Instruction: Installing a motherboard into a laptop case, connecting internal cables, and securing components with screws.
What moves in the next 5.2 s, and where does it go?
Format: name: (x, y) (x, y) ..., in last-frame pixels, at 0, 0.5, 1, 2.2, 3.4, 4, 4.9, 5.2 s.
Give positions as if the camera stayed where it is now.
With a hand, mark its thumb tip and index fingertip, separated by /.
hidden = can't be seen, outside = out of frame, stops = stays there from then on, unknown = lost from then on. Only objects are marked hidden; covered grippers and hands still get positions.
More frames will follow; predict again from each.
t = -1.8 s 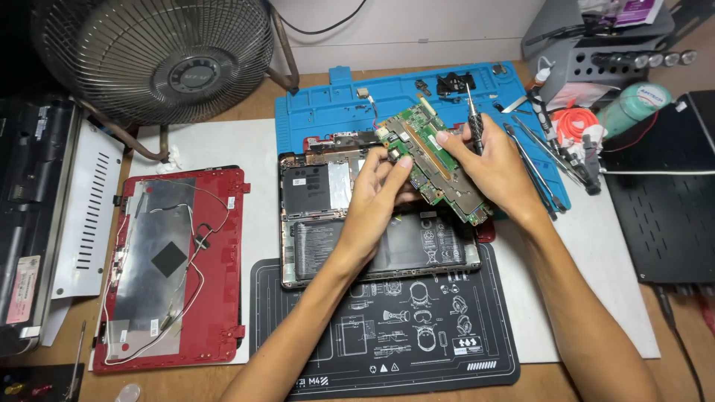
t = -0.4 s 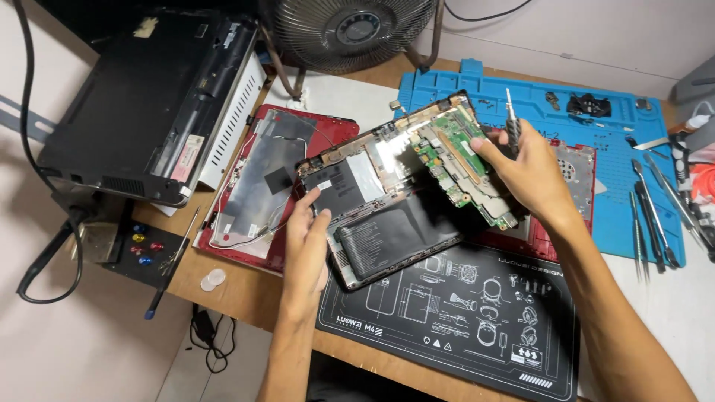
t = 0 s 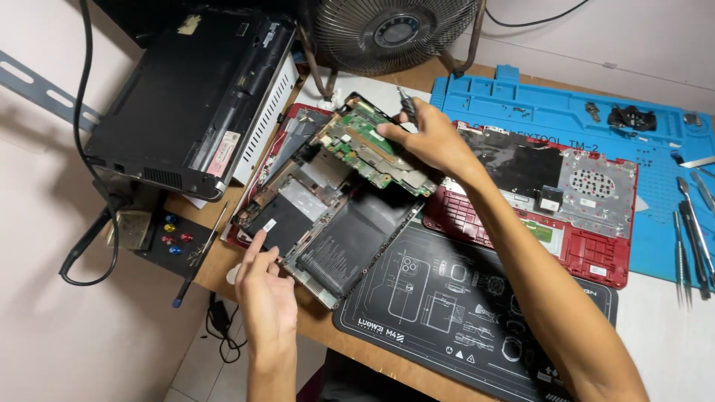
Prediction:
green laptop motherboard: (374, 147) (329, 141) (359, 147) (538, 203) (533, 128) (512, 161) (518, 158) (517, 151)
black laptop bottom case with battery: (330, 212) (300, 204) (308, 200) stops
black and silver precision screwdriver: (408, 106) (353, 98) (390, 102) (578, 137) (655, 138) (649, 174) (684, 182) (696, 184)
left hand: (276, 253)/(264, 230) (252, 257)/(234, 229) (295, 229)/(262, 200) (567, 130)/(563, 134) (483, 108)/(490, 95) (468, 124)/(472, 115) (476, 123)/(480, 113) (466, 118)/(471, 110)
right hand: (377, 127)/(399, 125) (330, 120)/(356, 115) (360, 125)/(390, 122) (560, 148)/(546, 151) (601, 134)/(627, 147) (643, 168)/(645, 154) (655, 161)/(651, 157) outside/(714, 150)

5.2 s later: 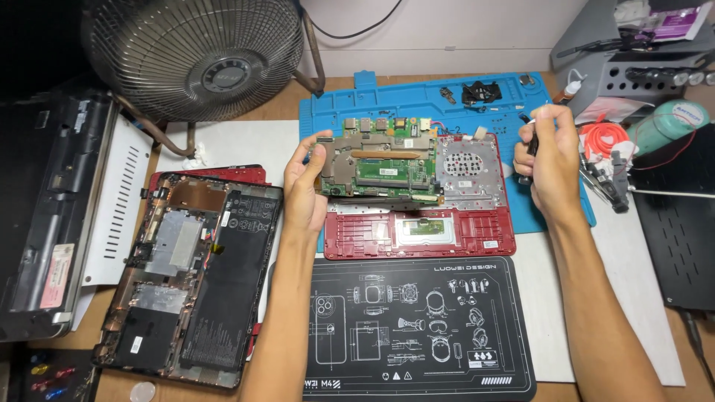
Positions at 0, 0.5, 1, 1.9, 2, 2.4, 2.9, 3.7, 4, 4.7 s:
black and silver precision screwdriver: (531, 147) (535, 202) (529, 211) stops
left hand: (319, 147)/(325, 135) (330, 149)/(336, 137) (330, 149)/(335, 136) (328, 156)/(322, 135) (329, 157)/(319, 141) (329, 167)/(326, 144) (328, 170)/(331, 147) (327, 169)/(332, 150) (328, 172)/(329, 152) (368, 175)/(376, 156)
right hand: (546, 111)/(534, 113) (519, 158)/(510, 170) (514, 176)/(523, 170) (430, 159)/(433, 132) (430, 162)/(433, 135) (434, 166)/(439, 142) (434, 166)/(438, 142) (431, 166)/(439, 150) (433, 167)/(437, 151) (448, 174)/(427, 154)

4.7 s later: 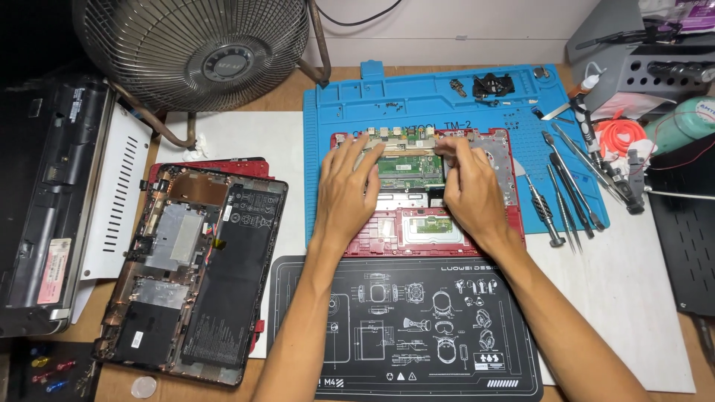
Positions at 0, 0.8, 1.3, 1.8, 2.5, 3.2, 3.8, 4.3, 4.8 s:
green laptop motherboard: (394, 160) (398, 160) (397, 160) (397, 162) (396, 161) (392, 159) (387, 158) (376, 162) (376, 162)
black and silver precision screwdriver: (541, 208) (541, 208) (541, 208) (541, 208) (541, 208) (541, 208) (540, 185) (399, 105) (363, 78)
left hand: (375, 168)/(384, 149) (399, 177)/(397, 155) (399, 178)/(396, 155) (398, 178)/(397, 155) (398, 177)/(400, 153) (411, 187)/(422, 165) (408, 182)/(414, 167) (325, 108)/(336, 102) (321, 122)/(336, 112)
right hand: (458, 169)/(438, 147) (447, 162)/(436, 154) (440, 163)/(438, 155) (441, 164)/(435, 158) (456, 170)/(430, 161) (555, 184)/(557, 195) (535, 192)/(557, 193) (399, 110)/(394, 104) (352, 89)/(353, 71)

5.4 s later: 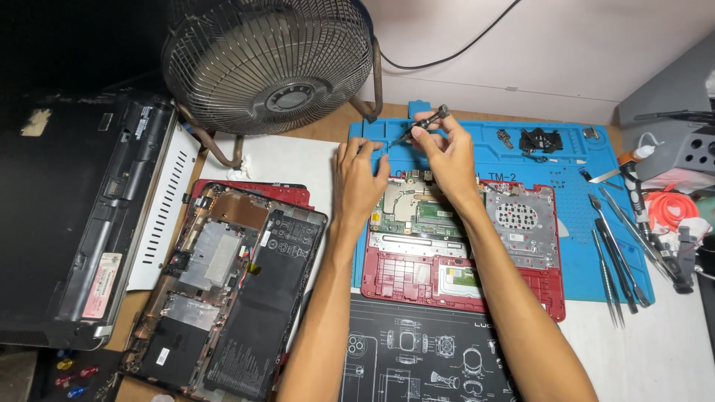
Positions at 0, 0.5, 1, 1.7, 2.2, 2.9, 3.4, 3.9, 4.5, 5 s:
black and silver precision screwdriver: (420, 126) (417, 125) (408, 132) (385, 151) (388, 155) (386, 155) (381, 153) (380, 153) (383, 153) (377, 151)
left hand: (382, 157)/(382, 150) (385, 152)/(386, 153) (390, 165)/(390, 157) (365, 164)/(381, 159) (391, 185)/(390, 158) (388, 174)/(384, 168) (384, 169)/(389, 161) (392, 176)/(384, 150) (393, 174)/(388, 154) (384, 169)/(388, 159)
right hand: (415, 130)/(414, 114) (408, 131)/(407, 117) (402, 143)/(401, 122) (380, 172)/(382, 154) (376, 172)/(391, 157) (372, 166)/(388, 156) (377, 162)/(380, 157) (378, 161)/(382, 152) (377, 160)/(383, 154) (376, 158)/(376, 154)

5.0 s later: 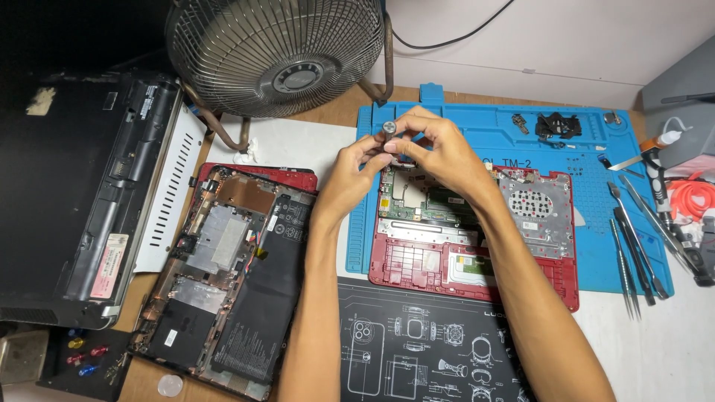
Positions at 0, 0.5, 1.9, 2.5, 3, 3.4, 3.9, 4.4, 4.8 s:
black and silver precision screwdriver: (388, 136) (394, 136) (415, 119) (594, 226) (592, 235) stops
small black wired laptop speaker: (656, 179) (656, 179) (656, 179) (656, 179) (656, 179) (656, 179) (681, 183) (712, 188) (648, 170)
small black wired laptop speaker: (707, 248) (707, 248) (707, 248) (707, 248) (707, 248) (707, 248) (702, 258) outside (709, 219)
left hand: (394, 155)/(399, 144) (397, 160)/(394, 151) (416, 147)/(415, 147) (552, 240)/(546, 232) (561, 250)/(554, 244) (679, 253)/(679, 249) (679, 229)/(677, 219) outside (669, 174)/(665, 175)
right hand: (386, 143)/(386, 139) (382, 155)/(396, 138) (410, 140)/(421, 126) (584, 222)/(602, 229) (643, 219)/(637, 223) outside/(714, 233) outside/(705, 250) outside outside

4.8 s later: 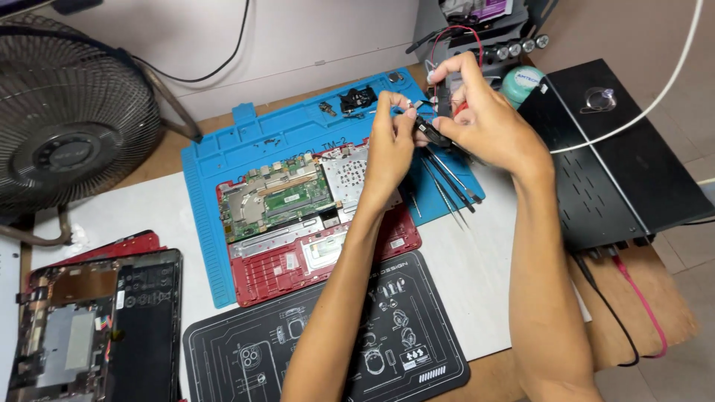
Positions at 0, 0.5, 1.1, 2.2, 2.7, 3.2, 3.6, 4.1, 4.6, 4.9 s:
small black wired laptop speaker: (404, 112) (283, 174) (219, 249) (236, 272) (237, 276) (240, 276) (240, 276) (238, 283) (239, 278) (239, 276)
small black wired laptop speaker: (436, 134) (351, 172) (326, 173) (317, 183) stops
left hand: (411, 110)/(409, 112) (281, 171)/(291, 148) (224, 255)/(210, 235) (223, 274)/(221, 265) (240, 283)/(222, 267) (222, 284)/(230, 271) (232, 284)/(227, 270) (226, 285)/(224, 266) stops
right hand: (439, 122)/(437, 82) (369, 177)/(367, 162) (332, 182)/(326, 169) (243, 262)/(242, 257) (243, 264)/(241, 262) (245, 265)/(244, 261) (248, 264)/(246, 262) (239, 287)/(239, 279) (247, 293)/(252, 287) (250, 291)/(249, 286)

